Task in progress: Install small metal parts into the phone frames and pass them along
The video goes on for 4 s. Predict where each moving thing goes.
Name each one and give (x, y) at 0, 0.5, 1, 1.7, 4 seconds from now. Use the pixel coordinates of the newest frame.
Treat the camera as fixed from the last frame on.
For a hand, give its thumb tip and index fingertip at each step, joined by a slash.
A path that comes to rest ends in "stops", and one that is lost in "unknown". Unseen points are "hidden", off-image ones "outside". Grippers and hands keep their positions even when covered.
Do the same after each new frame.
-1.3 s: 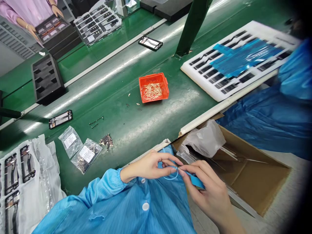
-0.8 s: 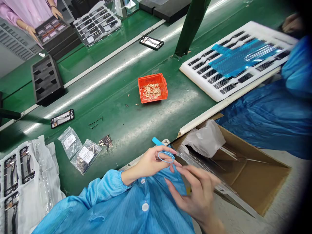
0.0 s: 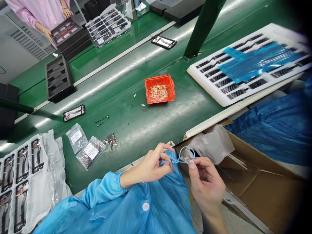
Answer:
blue anti-static wrist strap with coiled cord: (175, 158) (170, 157) (172, 156) (176, 152) (212, 165)
left hand: (169, 167)/(176, 152) (171, 162)/(175, 156) (170, 164)/(178, 151) (181, 161)/(182, 163) (167, 161)/(169, 151)
right hand: (189, 163)/(189, 164) (182, 165)/(197, 165) (177, 166)/(173, 162) (177, 165)/(176, 164) (221, 159)/(242, 165)

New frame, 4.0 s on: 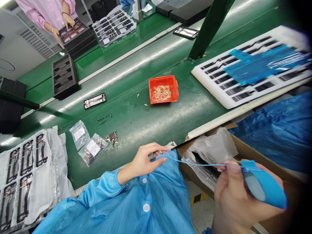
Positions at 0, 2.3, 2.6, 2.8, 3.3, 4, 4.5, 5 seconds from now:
blue anti-static wrist strap with coiled cord: (214, 165) hidden (140, 164) (129, 153) (131, 153) (144, 153) (151, 154) (154, 154)
black phone frame with flex cable: (95, 101) (95, 101) (95, 101) (96, 99) (108, 94) (143, 130) stops
left hand: (169, 160)/(171, 151) (153, 181)/(162, 163) (135, 172)/(144, 148) (125, 156)/(126, 135) (128, 153)/(133, 138) (144, 152)/(140, 134) (151, 155)/(157, 151) (160, 156)/(162, 158)

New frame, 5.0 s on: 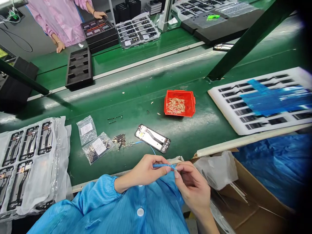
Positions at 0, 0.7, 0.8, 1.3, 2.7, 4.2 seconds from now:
blue anti-static wrist strap with coiled cord: (166, 166) (170, 175) (170, 173) (182, 180) (184, 169) (176, 178)
left hand: (174, 170)/(173, 172) (175, 178)/(176, 180) (174, 177)/(174, 180) (179, 182)/(179, 186) (181, 169)/(176, 170) (176, 181)/(176, 181)
right hand: (176, 172)/(176, 172) (179, 184)/(182, 192) (187, 188)/(185, 195) (215, 211)/(202, 217) (205, 185)/(200, 172) (187, 183)/(181, 178)

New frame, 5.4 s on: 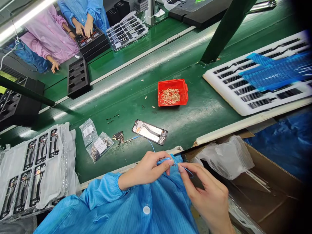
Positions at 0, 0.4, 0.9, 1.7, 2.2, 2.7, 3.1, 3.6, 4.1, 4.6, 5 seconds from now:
blue anti-static wrist strap with coiled cord: (171, 161) (171, 165) (172, 168) (172, 167) (171, 165) (173, 163) (174, 156) (183, 160) (175, 153) (171, 156) (175, 160)
left hand: (175, 162)/(173, 168) (174, 167)/(172, 172) (174, 173)/(171, 177) (171, 173)/(171, 174) (169, 169)/(165, 169) (179, 161)/(183, 176) (180, 165)/(184, 155) (169, 162)/(177, 155) (170, 165)/(172, 168) (171, 166)/(171, 164) (177, 173)/(173, 176)
right hand: (182, 169)/(180, 168) (181, 170)/(178, 169) (177, 170)/(175, 170) (191, 170)/(184, 169) (177, 169)/(172, 167) (177, 166)/(179, 166) (176, 167)/(176, 164) (173, 160)/(171, 156) (176, 161)/(172, 167) (180, 161)/(180, 159) (183, 162)/(187, 148)

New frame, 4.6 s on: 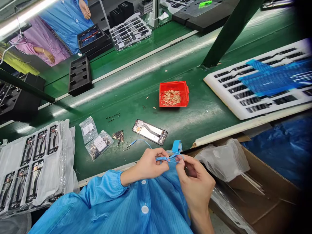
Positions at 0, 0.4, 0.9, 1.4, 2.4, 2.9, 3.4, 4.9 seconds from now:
blue anti-static wrist strap with coiled cord: (171, 156) (175, 160) (173, 157) (172, 158) (160, 166) (186, 177) (208, 174) (219, 186)
left hand: (171, 166)/(170, 164) (176, 173)/(172, 175) (171, 162)/(167, 163) (168, 158)/(165, 162) (161, 164)/(168, 169) (141, 166)/(142, 168) (165, 150)/(170, 148) (173, 176)/(166, 182)
right hand: (179, 161)/(179, 159) (182, 162)/(187, 148) (181, 161)/(182, 153) (180, 161)/(177, 153) (165, 160)/(157, 151) unknown

